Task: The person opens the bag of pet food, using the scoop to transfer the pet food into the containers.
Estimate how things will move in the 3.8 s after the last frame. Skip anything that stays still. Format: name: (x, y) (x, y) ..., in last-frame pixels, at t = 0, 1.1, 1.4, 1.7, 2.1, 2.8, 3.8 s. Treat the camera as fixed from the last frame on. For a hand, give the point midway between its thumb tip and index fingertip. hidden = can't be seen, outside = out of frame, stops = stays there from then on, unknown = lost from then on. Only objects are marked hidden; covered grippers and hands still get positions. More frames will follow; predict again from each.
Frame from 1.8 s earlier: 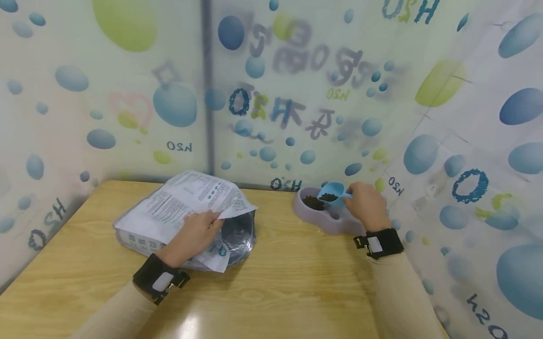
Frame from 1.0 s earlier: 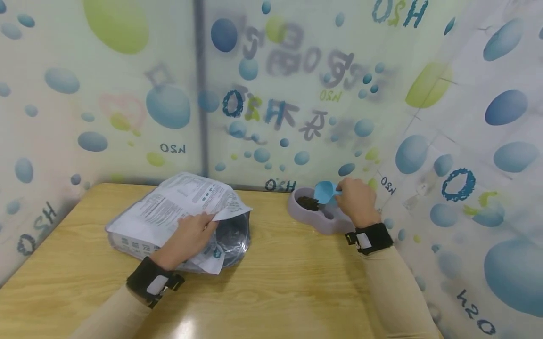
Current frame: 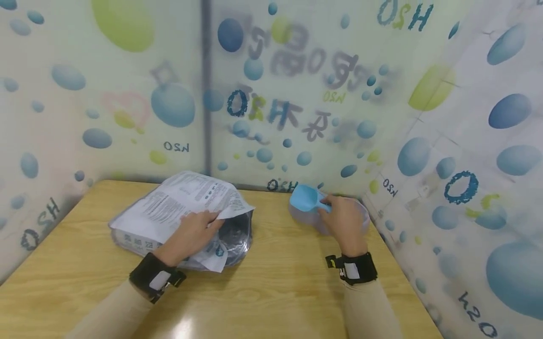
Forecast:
blue plastic scoop: (306, 200) (285, 218) (278, 223) (275, 229) (263, 239) (246, 238) (232, 233)
right hand: (316, 205) (295, 220) (292, 225) (288, 229) (278, 236) (259, 239) (232, 230)

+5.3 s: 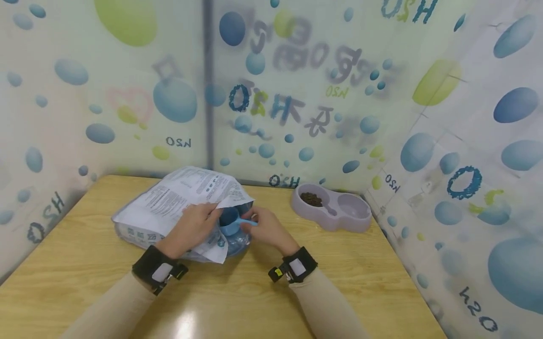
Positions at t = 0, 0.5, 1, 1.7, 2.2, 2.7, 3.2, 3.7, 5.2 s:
blue plastic scoop: (232, 222) (232, 223) (236, 224) (238, 227) (241, 228) (244, 230) (245, 229) (250, 226) (271, 222)
right hand: (237, 224) (241, 228) (247, 232) (252, 234) (256, 234) (261, 236) (264, 235) (270, 233) (289, 228)

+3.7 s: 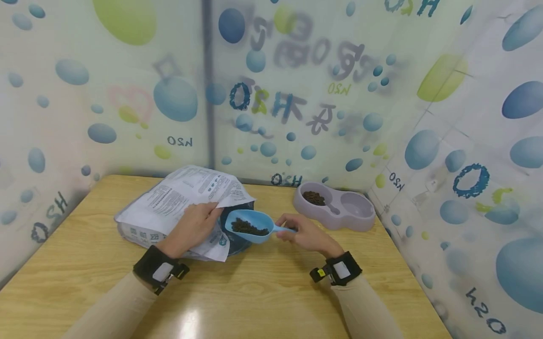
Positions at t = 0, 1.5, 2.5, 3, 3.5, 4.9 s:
blue plastic scoop: (251, 226) (272, 221) (301, 209) (339, 204) (361, 207) (371, 203)
right hand: (271, 233) (291, 227) (316, 219) (351, 213) (373, 214) (383, 211)

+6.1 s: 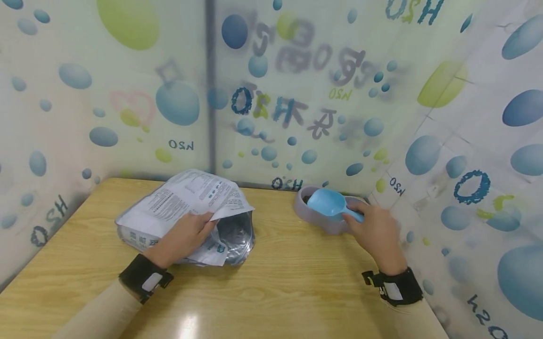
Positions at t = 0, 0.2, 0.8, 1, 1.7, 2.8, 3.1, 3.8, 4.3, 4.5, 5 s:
blue plastic scoop: (329, 203) (314, 212) (275, 234) (257, 239) (241, 234) (232, 228) (232, 228) (229, 227) stops
right hand: (342, 213) (328, 219) (291, 238) (272, 243) (249, 237) (239, 226) (239, 225) (235, 225) (233, 223) stops

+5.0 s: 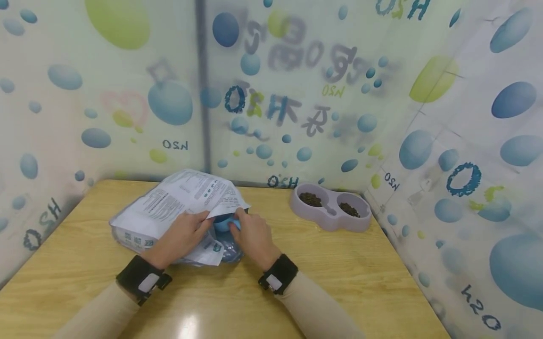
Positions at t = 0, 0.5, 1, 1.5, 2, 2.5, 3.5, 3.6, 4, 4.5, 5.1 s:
blue plastic scoop: (224, 223) (224, 223) (224, 224) (225, 224) (227, 224) (229, 226) (231, 229) (231, 230) (232, 230) (236, 233) (238, 234)
right hand: (226, 223) (226, 225) (228, 228) (231, 229) (233, 230) (238, 232) (246, 236) (246, 236) (248, 237) (253, 238) (257, 238)

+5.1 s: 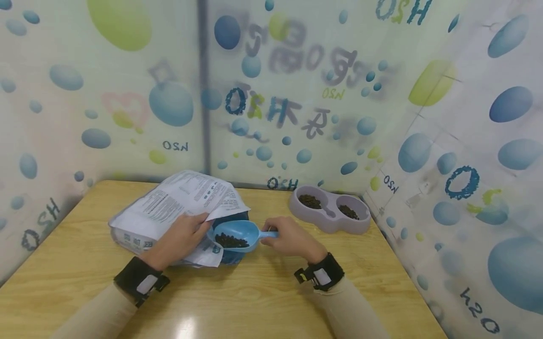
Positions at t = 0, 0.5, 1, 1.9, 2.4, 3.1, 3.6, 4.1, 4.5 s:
blue plastic scoop: (238, 235) (241, 236) (243, 233) (253, 226) (262, 217) (288, 202) (313, 199) (339, 202) (356, 206)
right hand: (257, 240) (260, 239) (263, 237) (272, 230) (281, 223) (302, 214) (323, 213) (346, 212) (364, 219)

